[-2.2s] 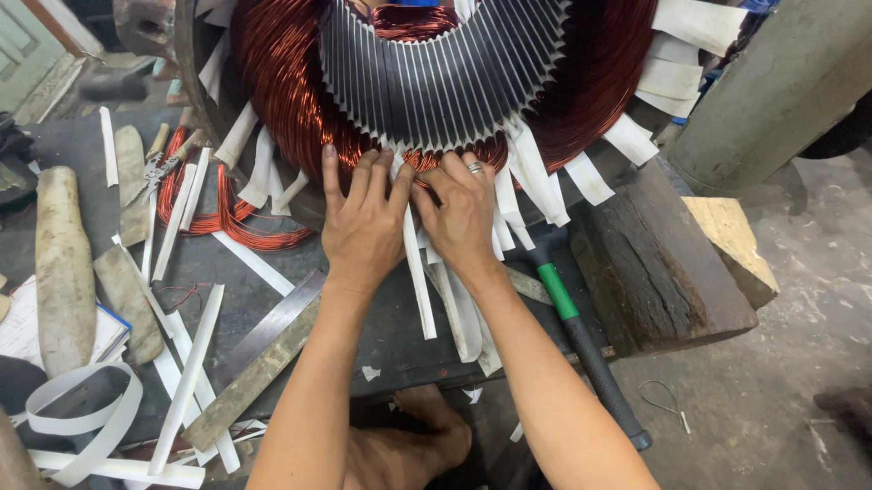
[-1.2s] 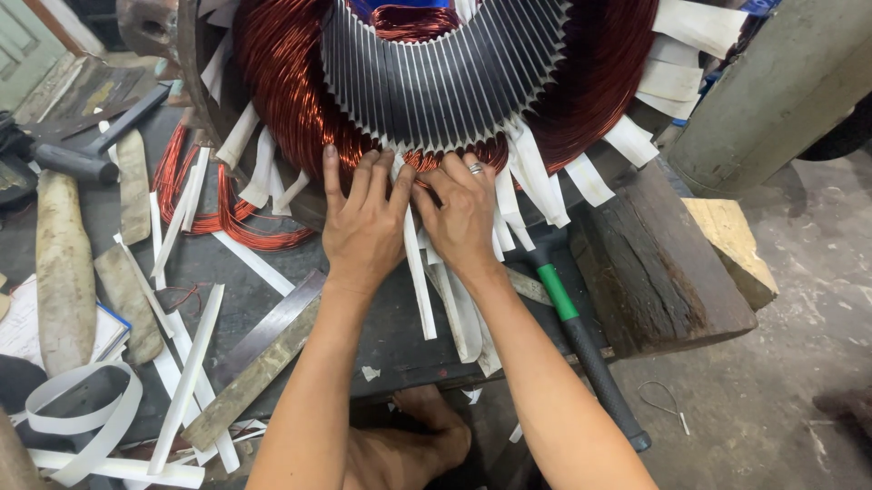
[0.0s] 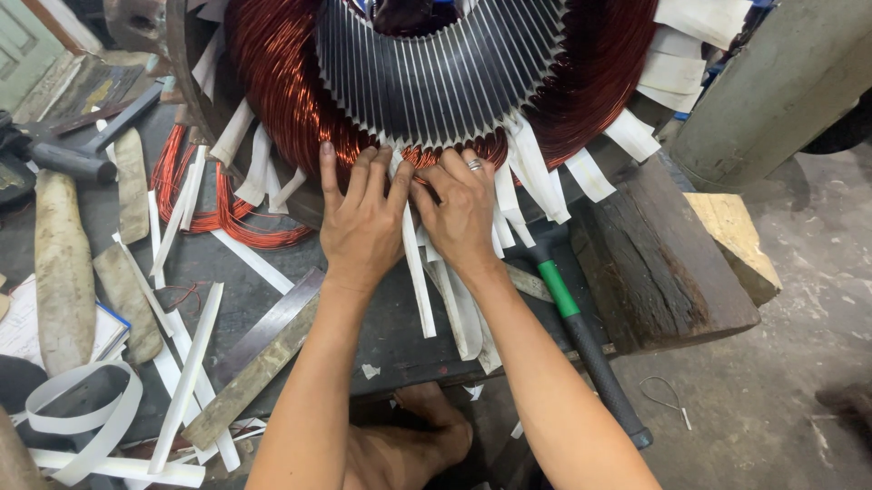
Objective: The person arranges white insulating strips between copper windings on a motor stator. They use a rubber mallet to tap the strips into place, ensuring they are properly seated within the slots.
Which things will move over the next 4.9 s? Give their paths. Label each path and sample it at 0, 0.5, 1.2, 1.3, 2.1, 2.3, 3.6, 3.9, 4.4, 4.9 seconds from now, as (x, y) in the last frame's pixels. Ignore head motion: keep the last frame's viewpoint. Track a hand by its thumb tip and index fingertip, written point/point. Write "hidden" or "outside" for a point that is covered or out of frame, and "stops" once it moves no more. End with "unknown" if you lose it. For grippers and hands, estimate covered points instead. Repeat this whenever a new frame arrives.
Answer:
long white insulating strip: (414, 260) (414, 260) (414, 260) (414, 260) (403, 373) (395, 323) (381, 308) stops
left hand: (404, 190)/(406, 162) (408, 190)/(406, 164) (407, 189)/(409, 173) (412, 190)/(408, 172) (397, 322)/(401, 312) (363, 300)/(366, 299) (398, 204)/(408, 160) stops

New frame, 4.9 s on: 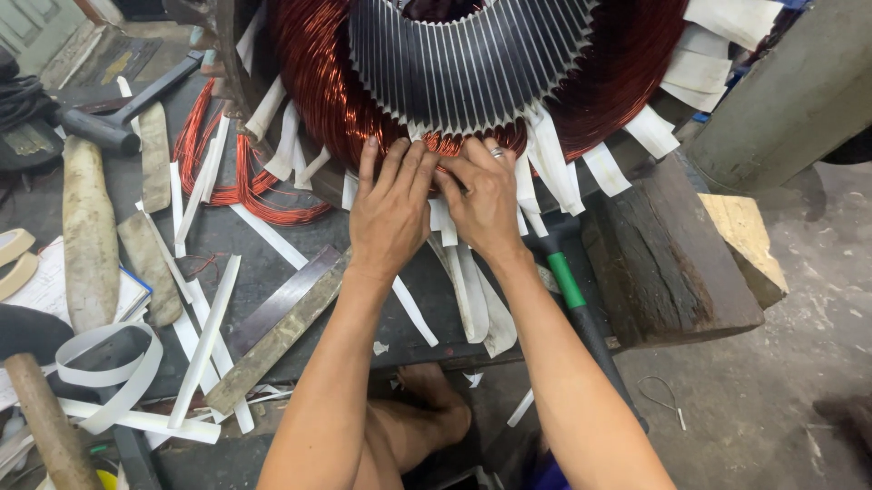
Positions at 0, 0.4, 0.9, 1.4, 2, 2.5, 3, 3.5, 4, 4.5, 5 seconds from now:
green-handled rubber mallet: (575, 305) (575, 305) (575, 305) (575, 305) (575, 305) (575, 305) (575, 305) (575, 303) (646, 363) (569, 229) (566, 232)
left hand: (419, 187)/(434, 150) (420, 184)/(434, 150) (442, 200)/(436, 155) (472, 180)/(447, 161) (469, 180)/(446, 165) (448, 203)/(433, 159) (461, 187)/(442, 161) (498, 243)/(497, 179) (496, 233)/(482, 159) (492, 213)/(476, 164) (504, 226)/(480, 173)
right hand: (436, 173)/(438, 168) (435, 172)/(440, 167) (517, 151)/(513, 128) (476, 184)/(491, 167) (474, 178)/(492, 168) (495, 182)/(504, 156) (480, 180)/(498, 164) (566, 357)/(579, 303) (639, 419)/(659, 352) (573, 278)/(564, 224) (568, 276)/(553, 231)

